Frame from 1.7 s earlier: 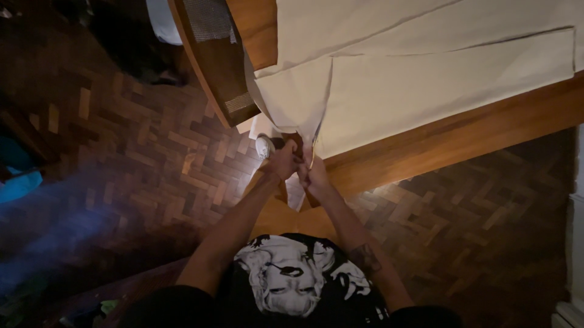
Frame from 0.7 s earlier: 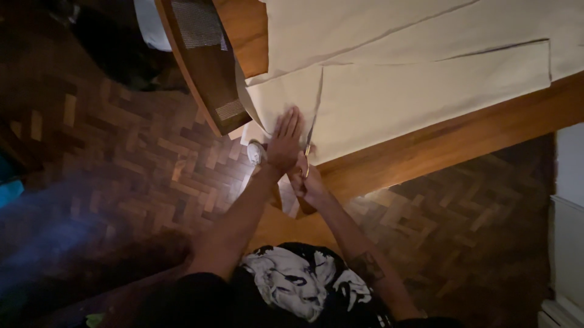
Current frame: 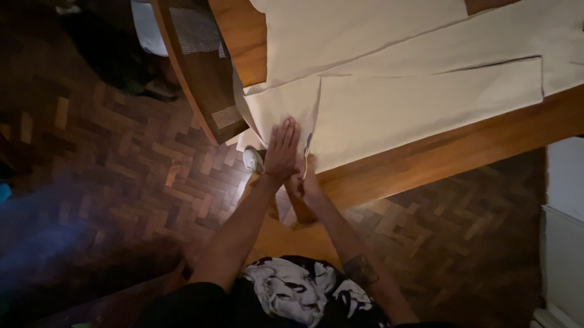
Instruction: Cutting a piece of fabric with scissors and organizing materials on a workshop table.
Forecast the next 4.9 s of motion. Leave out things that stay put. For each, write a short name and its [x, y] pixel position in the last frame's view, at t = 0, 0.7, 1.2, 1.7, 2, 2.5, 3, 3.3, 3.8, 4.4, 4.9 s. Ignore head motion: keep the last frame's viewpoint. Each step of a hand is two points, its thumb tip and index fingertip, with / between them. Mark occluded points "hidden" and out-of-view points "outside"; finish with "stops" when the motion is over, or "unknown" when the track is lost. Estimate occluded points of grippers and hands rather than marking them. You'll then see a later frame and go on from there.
gold-handled scissors: [306, 159] [308, 155] [311, 149] [315, 138] [318, 133] [321, 124] [323, 118] [323, 114] [324, 108] [325, 102] [325, 96]
right hand: [301, 157]/[296, 170] [306, 152]/[299, 158] [305, 148]/[304, 161] [308, 139]/[308, 154] [314, 131]/[313, 150] [317, 124]/[317, 142] [319, 117]/[321, 136] [318, 117]/[321, 134] [318, 112]/[322, 131] [320, 108]/[326, 124] [319, 100]/[328, 118]

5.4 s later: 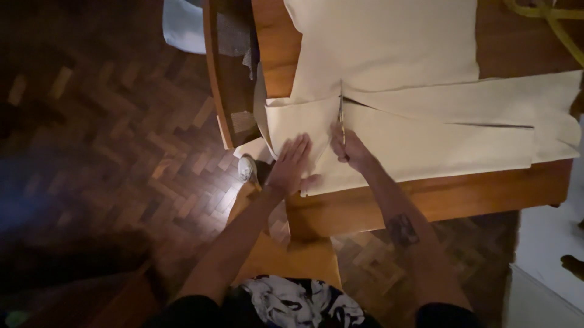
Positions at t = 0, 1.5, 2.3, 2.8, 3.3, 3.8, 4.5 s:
gold-handled scissors: [341, 117] [557, 135] [515, 61] stops
tapered cream fabric panel: [420, 149] [420, 149] [415, 147] [418, 157] [366, 174] [404, 148] outside
large cream fabric remnant: [383, 59] outside outside stops
left hand: [319, 176]/[309, 141] outside [341, 160]/[316, 141] [330, 191]/[322, 178] [311, 193]/[315, 185] [372, 189]/[362, 169] outside
right hand: [335, 126]/[338, 140] [538, 143]/[539, 140] [517, 109]/[539, 101] [511, 148]/[520, 145] [374, 221]/[383, 209] [460, 147]/[458, 135] outside

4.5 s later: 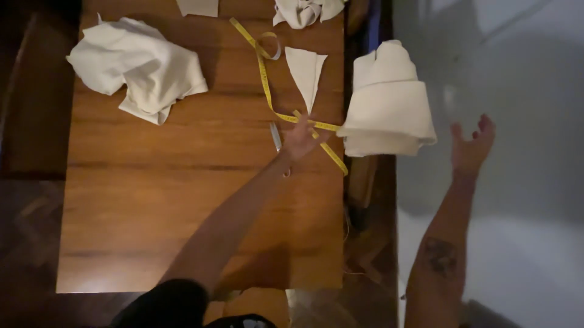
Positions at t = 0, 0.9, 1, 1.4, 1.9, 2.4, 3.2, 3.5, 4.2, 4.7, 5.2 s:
triangular cream fabric scrap: [306, 75] [306, 75] [303, 64] [320, 49] outside hidden hidden hidden hidden hidden hidden
bunch of cream fabric scraps: [308, 11] [308, 11] [308, 11] [308, 11] outside [307, 0] [263, 160] [230, 172] [222, 172] stops
thin cream fabric strip: hidden hidden hidden hidden outside outside outside outside [257, 41] hidden hidden
left hand: [322, 135]/[312, 116] [198, 174]/[186, 162] [207, 158]/[193, 142] [219, 142]/[198, 127] [222, 139]/[201, 123] [223, 139]/[199, 119] [222, 140]/[201, 121] [215, 141]/[200, 123] [209, 136]/[198, 120] [181, 154]/[176, 142] [141, 165]/[129, 156]
right hand: [453, 122]/[482, 115] [310, 93]/[306, 76] [302, 92]/[295, 72] [325, 40]/[329, 33] outside outside [238, 141]/[249, 126] [244, 123]/[249, 113] [290, 60]/[291, 58] [234, 172]/[232, 143] [145, 96]/[132, 74]

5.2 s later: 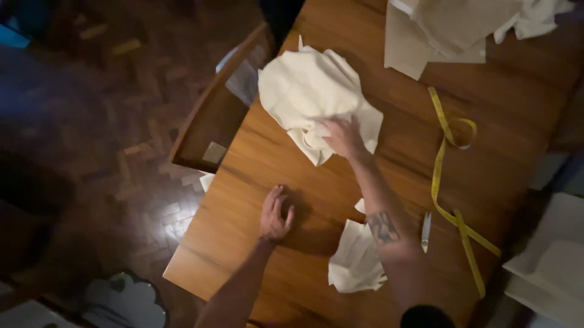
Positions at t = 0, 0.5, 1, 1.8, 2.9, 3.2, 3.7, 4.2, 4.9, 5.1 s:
large cream fabric remnant: [315, 100] [396, 143] [419, 163] [317, 172] [338, 205] [360, 182] [334, 219] [298, 221] [306, 210] [309, 203]
left hand: [291, 206]/[285, 194] [298, 180]/[284, 163] [300, 152]/[300, 147] [248, 181]/[259, 169] [304, 144]/[282, 112] [348, 184]/[338, 153] [321, 207]/[327, 200] [237, 213]/[235, 200] [128, 305]/[131, 291] [84, 288]/[92, 274]
right hand: [323, 142]/[322, 116] [449, 177]/[464, 152] [524, 198]/[501, 162] [317, 199]/[316, 178] [373, 240]/[364, 189] [396, 195]/[411, 168] [342, 240]/[365, 203] [287, 252]/[310, 230] [270, 248]/[282, 228] [258, 237]/[277, 228]

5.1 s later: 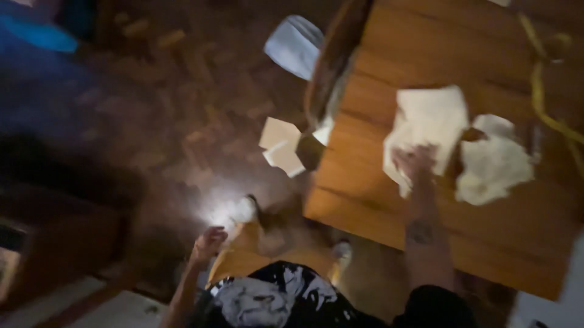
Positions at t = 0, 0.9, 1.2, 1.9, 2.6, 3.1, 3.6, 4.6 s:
large cream fabric remnant: [425, 135] [399, 138] stops
brown paper pattern pieces: outside outside outside [469, 25] [473, 27] [460, 15] stops
left hand: [226, 244]/[229, 231] [288, 23]/[295, 22] outside [438, 26]/[468, 21] outside outside outside outside
right hand: [383, 172]/[397, 163] [392, 113]/[404, 127] [408, 60]/[416, 66] [425, 49]/[425, 56] [424, 55]/[435, 62] [424, 55]/[436, 60] [425, 48]/[439, 56] outside

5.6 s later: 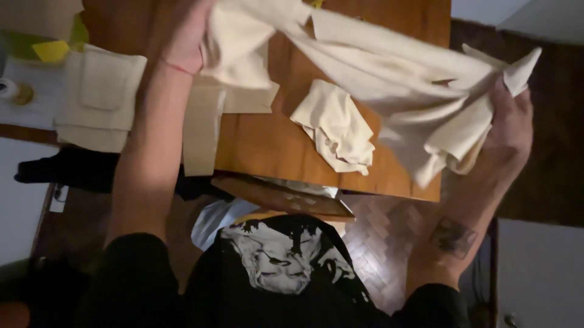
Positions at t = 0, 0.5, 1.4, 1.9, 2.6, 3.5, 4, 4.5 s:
large cream fabric remnant: [335, 126] [335, 126] [335, 126] [335, 126] [330, 145] [153, 26] [148, 1] [161, 15]
crumpled cream fabric offcut: [374, 77] [410, 66] [393, 94] [353, 101] [338, 112] [130, 11] outside [155, 8]
right hand: [502, 81]/[498, 65] outside/[570, 24] [455, 60]/[459, 20] [375, 155]/[367, 135] [347, 116]/[352, 117] [232, 84]/[239, 64] [287, 142]/[292, 136] [264, 141]/[274, 136]

